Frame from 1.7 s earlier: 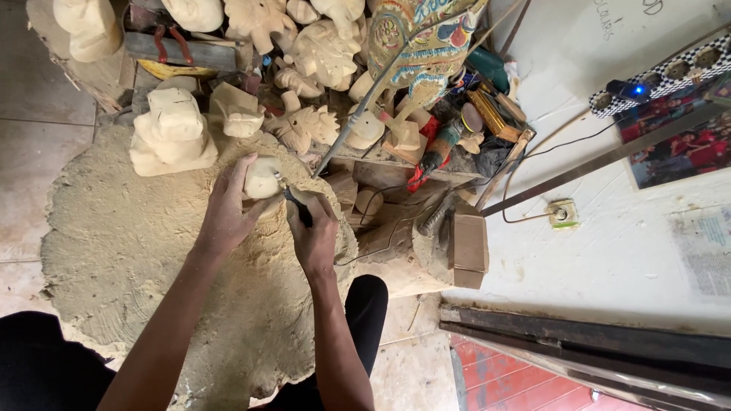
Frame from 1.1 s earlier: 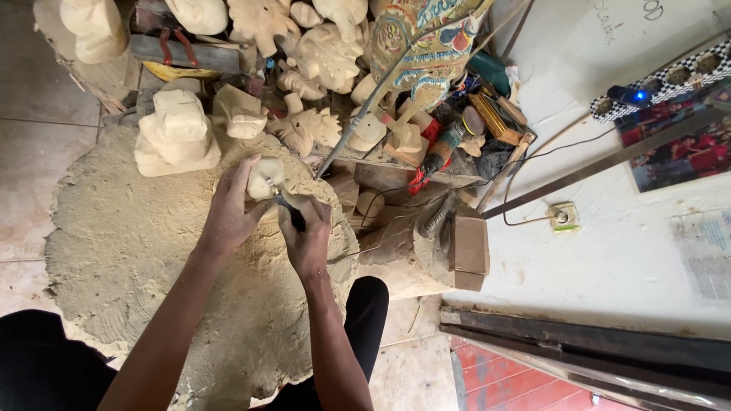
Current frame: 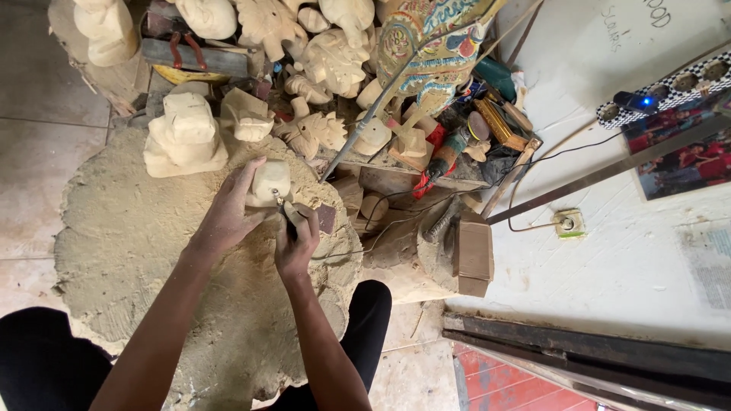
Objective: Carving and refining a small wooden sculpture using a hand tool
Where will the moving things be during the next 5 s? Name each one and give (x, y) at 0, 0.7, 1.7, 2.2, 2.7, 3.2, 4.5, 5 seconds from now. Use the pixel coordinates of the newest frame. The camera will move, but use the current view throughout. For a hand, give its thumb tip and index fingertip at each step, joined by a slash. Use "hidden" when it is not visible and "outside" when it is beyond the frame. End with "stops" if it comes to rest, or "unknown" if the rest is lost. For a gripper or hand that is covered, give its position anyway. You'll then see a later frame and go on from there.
pale wooden figurine with rounded head: (266, 186) (265, 186) (265, 186) (265, 187) (264, 187) (265, 187) (243, 179) (246, 184)
black corded rotary carving tool: (288, 223) (298, 215) (298, 215) (296, 218) (297, 214) (298, 216) (305, 216) (299, 216)
left hand: (280, 212)/(267, 152) (279, 213)/(264, 154) (277, 211)/(264, 152) (279, 211)/(264, 153) (276, 212)/(263, 154) (278, 212)/(263, 154) (266, 195)/(270, 145) (264, 197)/(281, 149)
right hand: (278, 214)/(287, 205) (290, 207)/(296, 198) (290, 207)/(296, 199) (288, 209)/(294, 200) (291, 207)/(296, 197) (290, 208)/(297, 199) (299, 209)/(306, 198) (294, 208)/(299, 197)

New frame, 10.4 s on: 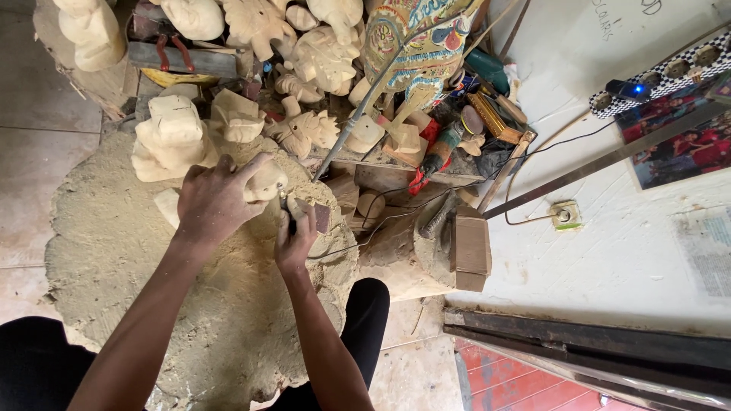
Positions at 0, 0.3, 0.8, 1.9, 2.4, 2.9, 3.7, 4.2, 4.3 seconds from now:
pale wooden figurine with rounded head: (240, 190) (238, 190) (239, 191) (239, 190) (238, 189) (239, 189) (260, 194) stops
left hand: (263, 198)/(266, 154) (263, 200)/(270, 153) (263, 196)/(267, 154) (262, 200)/(268, 156) (260, 200)/(267, 155) (262, 203)/(268, 159) (278, 212)/(265, 157) stops

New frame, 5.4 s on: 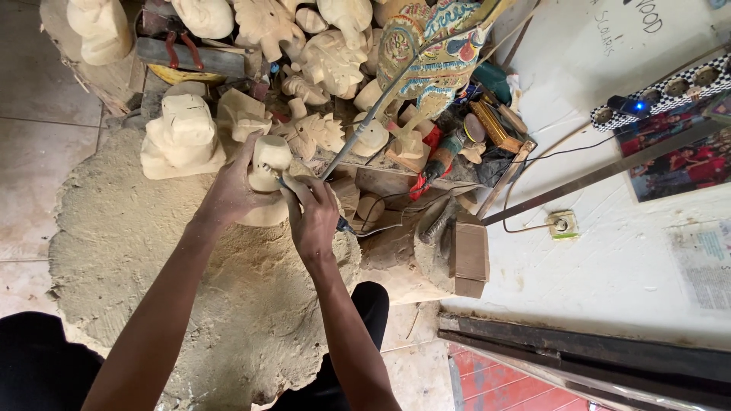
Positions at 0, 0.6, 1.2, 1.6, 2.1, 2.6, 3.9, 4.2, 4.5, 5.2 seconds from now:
black corded rotary carving tool: (304, 198) (303, 195) (302, 197) (303, 195) (308, 195) (304, 200) (291, 223) (302, 216) stops
left hand: (288, 196)/(266, 129) (285, 195)/(265, 126) (287, 194)/(268, 126) (287, 195)/(265, 127) (289, 196)/(265, 123) (288, 196)/(264, 129) (284, 168)/(271, 138) stops
right hand: (283, 187)/(284, 175) (280, 183)/(280, 174) (284, 185)/(283, 175) (288, 185)/(290, 178) (297, 184)/(301, 177) (294, 192)/(297, 184) (285, 216)/(286, 211) (292, 206)/(294, 202) stops

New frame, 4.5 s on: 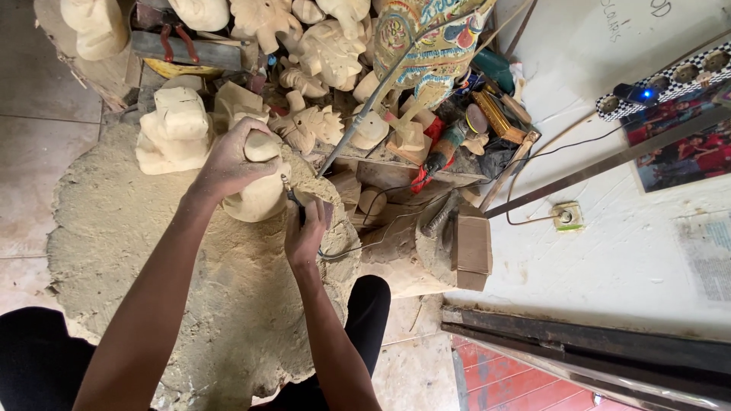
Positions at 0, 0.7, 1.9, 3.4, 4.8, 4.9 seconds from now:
right hand: (291, 201)/(293, 194) (291, 198)/(292, 194) (294, 198)/(297, 192) (295, 199)/(294, 195) (282, 215)/(284, 210) (288, 206)/(291, 203)

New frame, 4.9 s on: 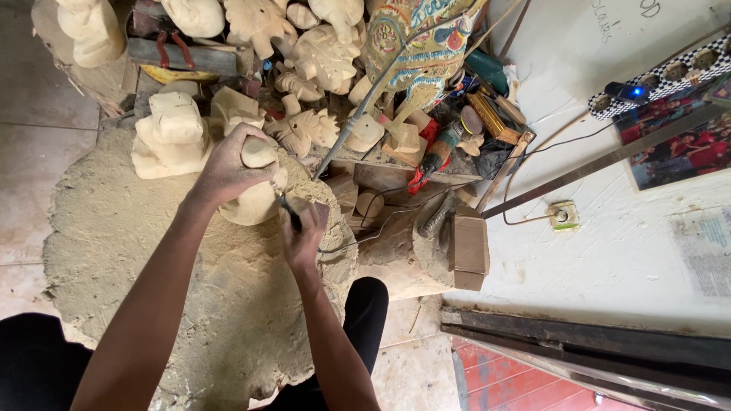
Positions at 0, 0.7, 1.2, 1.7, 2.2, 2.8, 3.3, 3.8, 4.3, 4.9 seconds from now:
pale wooden figurine with rounded head: (252, 184) (252, 181) (249, 179) (251, 179) (249, 179) (250, 179) (248, 179) (251, 186) (257, 166) (248, 197)
black corded rotary carving tool: (291, 216) (291, 216) (283, 218) (289, 213) (287, 213) (288, 212) (287, 215) (293, 208) (292, 200) (298, 227)
left hand: (279, 169)/(268, 136) (277, 165)/(263, 136) (275, 161)/(264, 140) (278, 159)/(270, 140) (278, 159)/(270, 140) (279, 158)/(271, 140) (278, 158)/(270, 139) (274, 170)/(266, 145) (281, 177)/(262, 139) (265, 181)/(246, 143)
right hand: (285, 207)/(287, 204) (280, 211)/(286, 207) (272, 213)/(274, 210) (278, 205)/(280, 198) (278, 204)/(278, 197) (279, 203)/(280, 196) (280, 211)/(279, 204) (281, 202)/(287, 199) (282, 197)/(284, 187) (291, 225)/(294, 215)

